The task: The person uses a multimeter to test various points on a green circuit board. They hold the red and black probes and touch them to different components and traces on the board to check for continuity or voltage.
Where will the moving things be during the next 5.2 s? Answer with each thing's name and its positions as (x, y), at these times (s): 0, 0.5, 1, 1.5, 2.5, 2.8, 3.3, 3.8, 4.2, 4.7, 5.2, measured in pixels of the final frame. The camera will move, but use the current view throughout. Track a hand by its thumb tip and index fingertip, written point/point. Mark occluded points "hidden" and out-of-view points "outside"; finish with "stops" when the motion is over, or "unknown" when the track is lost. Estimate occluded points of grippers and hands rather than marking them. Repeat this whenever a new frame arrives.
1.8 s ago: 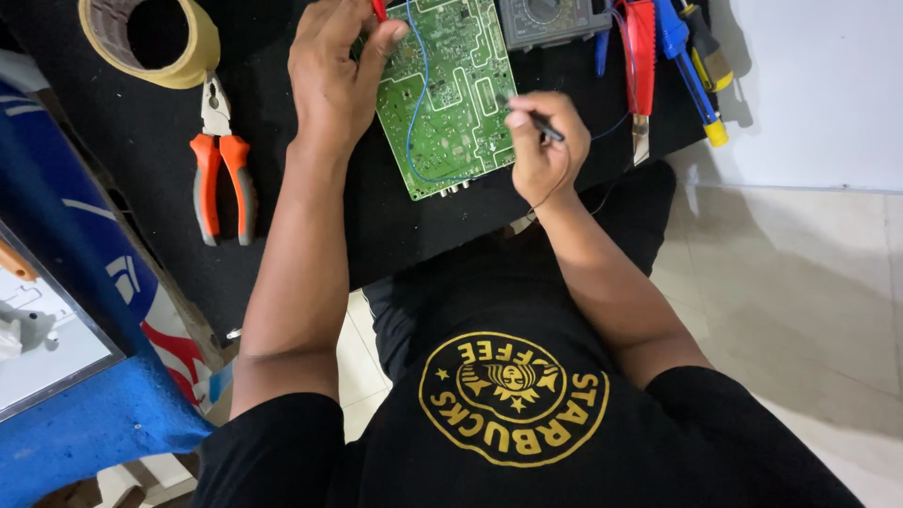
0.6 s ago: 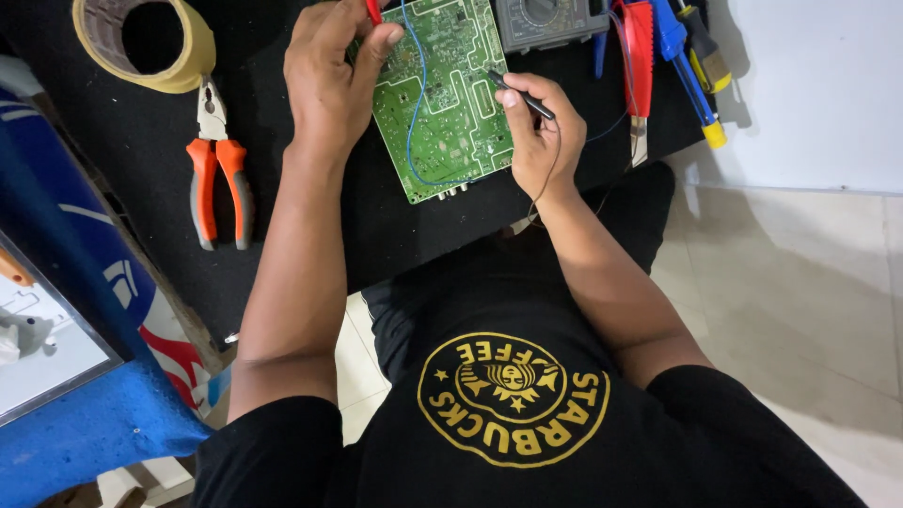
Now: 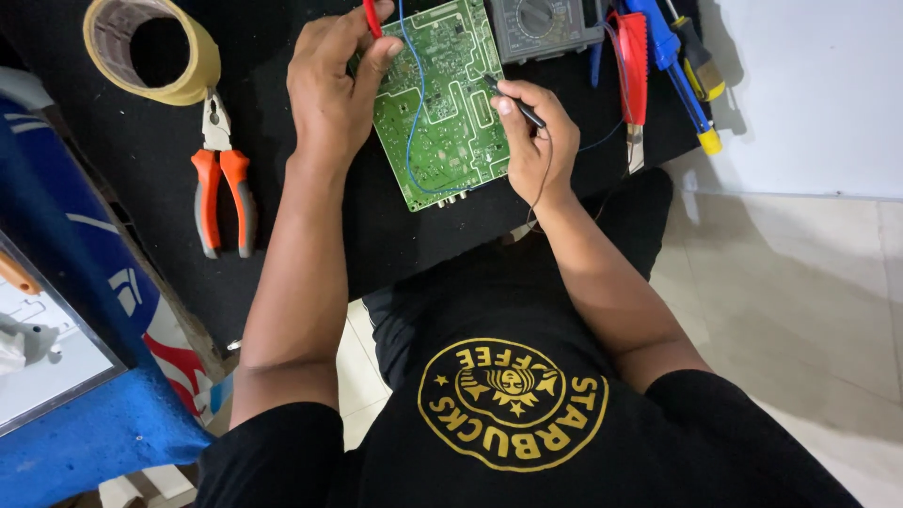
red multimeter probe: (371, 16) (371, 16) (370, 14) (370, 18) (373, 26) (373, 27) (378, 38) hidden hidden hidden hidden
black multimeter probe: (519, 104) (522, 107) (522, 98) (524, 101) (509, 119) (503, 123) (517, 135) (514, 138) (509, 141) (506, 138) (497, 146)
left hand: (395, 44)/(387, 10) (395, 45)/(385, 10) (394, 45)/(383, 9) (394, 45)/(385, 10) (392, 45)/(372, 53) (393, 44)/(369, 58) (394, 45)/(371, 63) (393, 45)/(380, 48) (393, 45)/(378, 45) (391, 44)/(379, 47) (390, 44)/(373, 57)
right hand: (505, 102)/(501, 87) (508, 104)/(504, 91) (511, 99)/(509, 79) (513, 99)/(509, 84) (497, 121)/(497, 105) (492, 123)/(486, 111) (506, 130)/(497, 127) (502, 133)/(494, 132) (495, 140)/(489, 138) (493, 135)/(487, 131) (483, 146)/(474, 140)

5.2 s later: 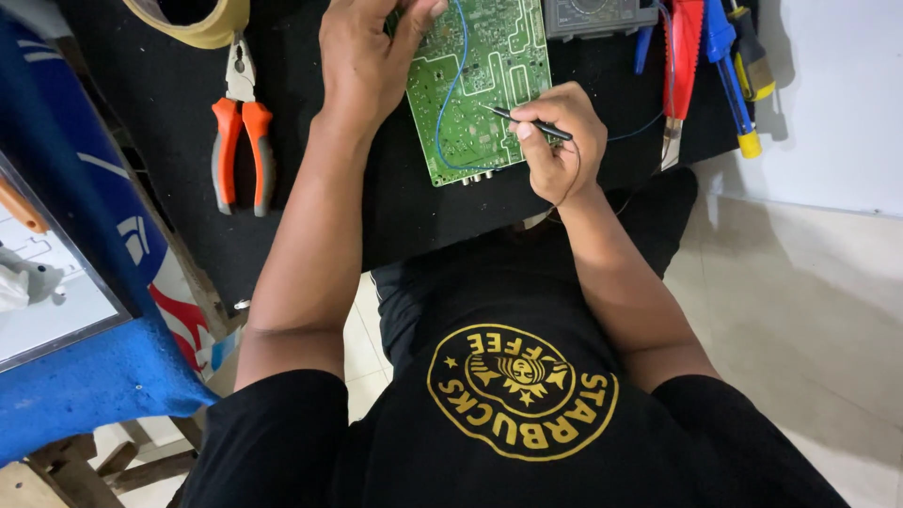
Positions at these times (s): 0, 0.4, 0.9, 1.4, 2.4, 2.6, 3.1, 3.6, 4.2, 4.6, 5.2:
red multimeter probe: hidden hidden outside (535, 85) (393, 107) (386, 111) (361, 90) (361, 84) (362, 64) (256, 142) (414, 81)
black multimeter probe: (536, 124) (531, 127) (562, 158) (628, 240) (559, 124) (559, 112) (537, 78) (539, 68) (539, 65) (456, 42) (570, 62)
left hand: (436, 2)/(414, 15) (436, 3)/(423, 8) (479, 37)/(476, 30) (560, 115)/(554, 95) (428, 106)/(421, 87) (418, 109)/(414, 84) (390, 89)/(388, 63) (389, 82)/(388, 56) (390, 64)/(390, 42) (284, 107)/(263, 87) (443, 65)/(436, 52)
right hand: (523, 122)/(512, 116) (517, 127)/(507, 120) (539, 151)/(542, 149) (619, 230)/(617, 222) (535, 118)/(540, 109) (534, 108)/(539, 96) (514, 77)/(518, 66) (513, 67)/(516, 54) (513, 63)/(515, 50) (433, 48)/(424, 32) (556, 63)/(551, 46)

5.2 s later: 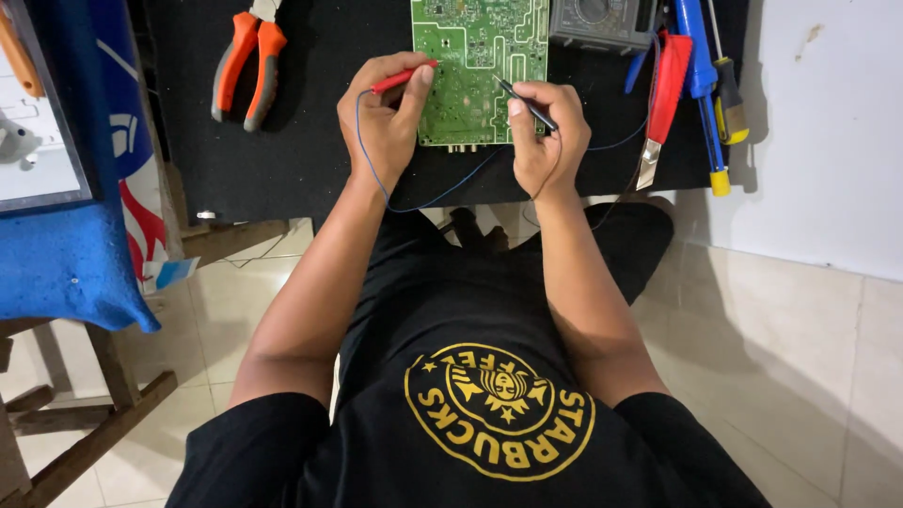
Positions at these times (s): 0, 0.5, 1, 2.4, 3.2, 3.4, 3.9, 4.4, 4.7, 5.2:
red multimeter probe: (401, 79) (423, 102) (421, 106) (417, 106) (420, 105) (421, 104) (420, 105) (407, 96) (413, 90) (413, 90)
black multimeter probe: (531, 107) (503, 140) (492, 140) (492, 130) (494, 127) (495, 125) (497, 129) (506, 129) stops
left hand: (427, 74)/(425, 63) (446, 96)/(445, 92) (445, 100)/(445, 97) (441, 100)/(438, 101) (443, 101)/(442, 99) (442, 100)/(442, 99) (444, 102)/(442, 99) (429, 89)/(431, 87) (424, 87)/(431, 76) (427, 85)/(435, 77)
right hand: (518, 103)/(519, 91) (493, 136)/(487, 125) (484, 140)/(479, 124) (488, 138)/(482, 114) (490, 133)/(483, 113) (490, 133)/(483, 112) (491, 133)/(484, 113) (500, 134)/(494, 111) (497, 137)/(494, 120) (498, 139)/(496, 122)

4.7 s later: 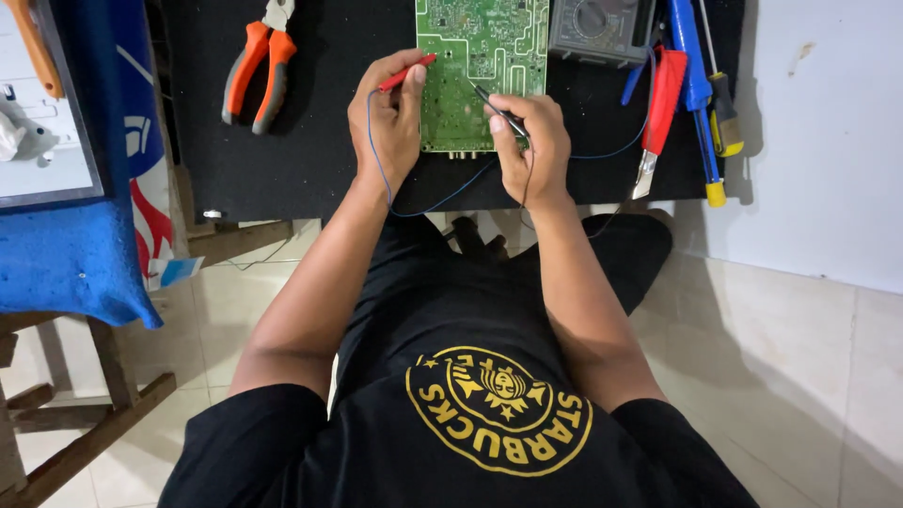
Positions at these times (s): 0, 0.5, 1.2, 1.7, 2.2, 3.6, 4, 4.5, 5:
left hand: (415, 69)/(422, 56) (418, 68)/(426, 57) (420, 75)/(426, 66) (427, 79)/(432, 73) stops

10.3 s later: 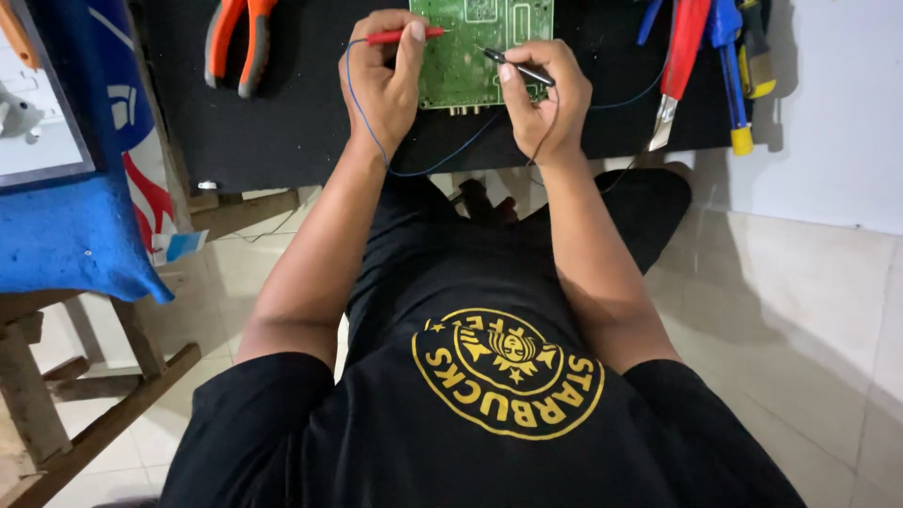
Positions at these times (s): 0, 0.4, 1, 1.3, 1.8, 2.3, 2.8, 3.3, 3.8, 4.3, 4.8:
red multimeter probe: (399, 35) (400, 40) (403, 34) (403, 33) (401, 33) (401, 34) (411, 45) stops
left hand: (412, 26)/(421, 28) (429, 34)/(424, 40) (429, 29)/(425, 29) (430, 29)/(427, 27) (426, 24)/(423, 21) (427, 25)/(425, 25) (437, 44)/(430, 46) stops

